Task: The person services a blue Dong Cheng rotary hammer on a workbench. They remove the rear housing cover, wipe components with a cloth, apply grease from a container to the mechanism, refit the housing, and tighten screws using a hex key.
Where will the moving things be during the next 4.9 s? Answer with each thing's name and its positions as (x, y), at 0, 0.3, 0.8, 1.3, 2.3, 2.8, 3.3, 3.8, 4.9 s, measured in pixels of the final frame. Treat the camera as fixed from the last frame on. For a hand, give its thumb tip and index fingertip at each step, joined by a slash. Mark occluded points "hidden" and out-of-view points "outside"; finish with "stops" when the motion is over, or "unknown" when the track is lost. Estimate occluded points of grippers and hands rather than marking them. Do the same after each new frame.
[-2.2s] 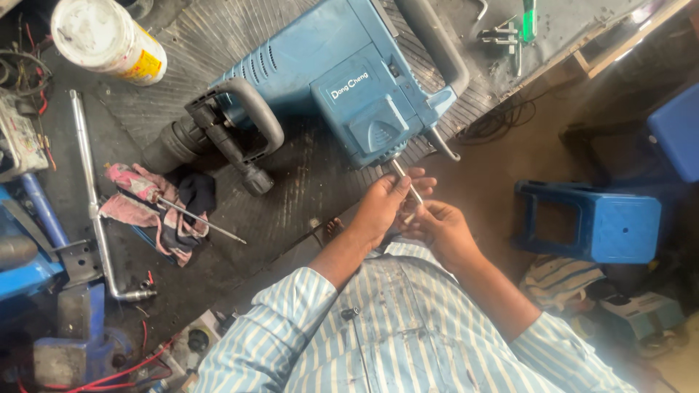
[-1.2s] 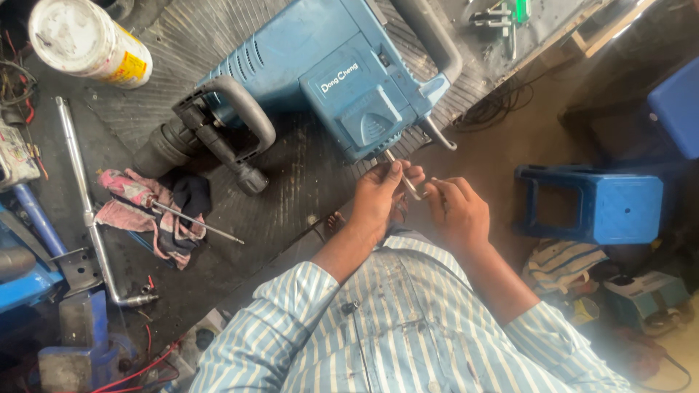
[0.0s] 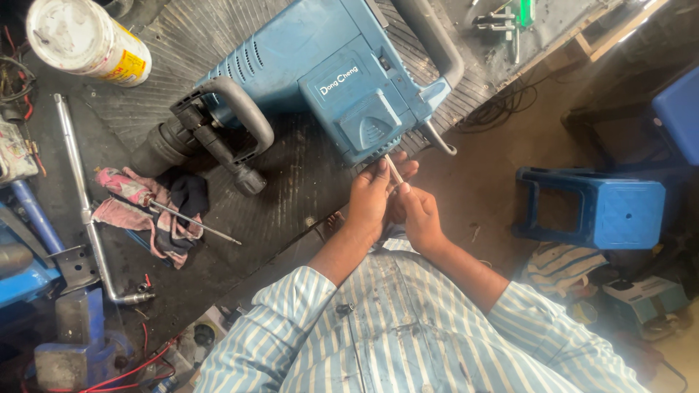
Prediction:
silver L-shaped hex key: (398, 180) (396, 178) (403, 191) (392, 188) (384, 192) (410, 208) (425, 164) (434, 175) (426, 182)
left hand: (383, 161)/(403, 158) (385, 161)/(402, 159) (402, 181)/(401, 184) (379, 199)/(384, 193) (371, 201)/(372, 193) (405, 220)/(402, 211) (428, 180)/(439, 178) (423, 178)/(423, 157) (434, 176)/(433, 175)
right hand: (406, 180)/(402, 207) (407, 179)/(410, 206) (415, 198)/(417, 214) (410, 168)/(401, 158) (429, 133)/(439, 138) (453, 147)/(461, 148) (467, 161)/(478, 133) (450, 146)/(437, 102) (441, 149)/(438, 103)

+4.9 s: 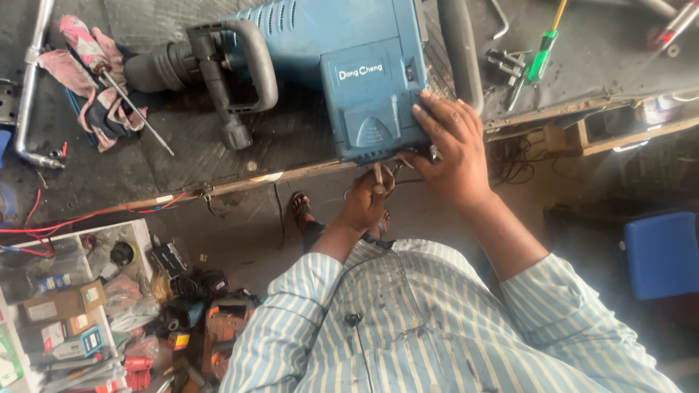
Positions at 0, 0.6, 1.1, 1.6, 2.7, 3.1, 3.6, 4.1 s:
silver L-shaped hex key: (379, 186) (381, 179) (378, 175) (374, 173) (384, 176) (385, 186) (391, 185) (406, 186)
left hand: (387, 181)/(390, 184) (386, 169)/(396, 176) (382, 167)/(388, 181) (384, 172)/(371, 182) (390, 183)/(369, 189) (387, 190)/(382, 178) (367, 172)/(393, 130) (369, 169)/(398, 130)
right hand: (403, 158)/(416, 110) (405, 156)/(417, 111) (402, 158)/(416, 113) (403, 155)/(415, 109) (387, 170)/(369, 181) (384, 214)/(407, 183) (413, 175)/(415, 175) (449, 172)/(445, 168)

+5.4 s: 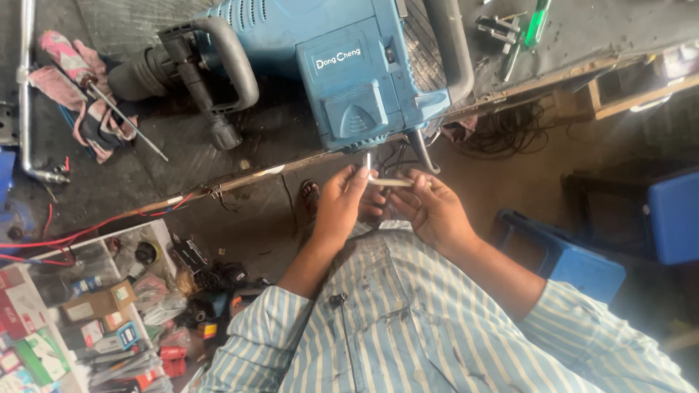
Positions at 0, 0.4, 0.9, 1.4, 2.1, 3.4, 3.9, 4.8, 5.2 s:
silver L-shaped hex key: (386, 182) (388, 166) (379, 168) (376, 173) (384, 168) (405, 159) (396, 169) (387, 171) (383, 167)
left hand: (364, 173)/(374, 174) (370, 162)/(379, 163) (380, 173)/(395, 172) (377, 176)/(385, 172) (401, 175)/(389, 168) (387, 150)/(397, 147) (375, 163)/(393, 169) (376, 159)/(399, 164) (380, 155)/(400, 162)
right hand: (421, 175)/(409, 171) (413, 155)/(410, 144) (399, 148)/(393, 130) (353, 200)/(351, 187) (423, 118)/(431, 79) (421, 152)/(432, 135) (422, 194)/(422, 180) (412, 169)/(408, 149) (410, 162)/(406, 149)

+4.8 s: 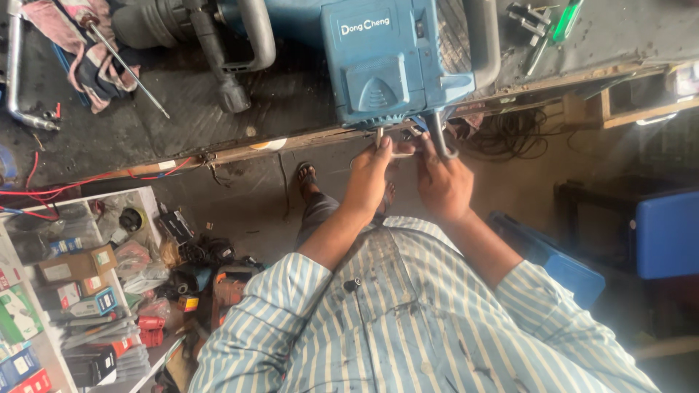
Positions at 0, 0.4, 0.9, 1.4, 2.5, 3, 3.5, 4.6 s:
silver L-shaped hex key: (395, 155) (393, 150) (385, 152) (379, 151) (422, 143) (387, 150) (396, 151) (380, 161)
left hand: (386, 140)/(408, 149) (391, 137)/(410, 147) (367, 158)/(370, 143) (391, 163)/(391, 163) (440, 154)/(434, 130) (375, 140)/(387, 152) (388, 145)/(392, 157) (361, 178)/(369, 146)
right hand: (421, 156)/(421, 134) (421, 147)/(419, 133) (385, 139)/(399, 113) (434, 136)/(450, 103) (459, 79)/(465, 60) (402, 169)/(409, 148) (405, 155)/(409, 141) (373, 166)/(374, 160)

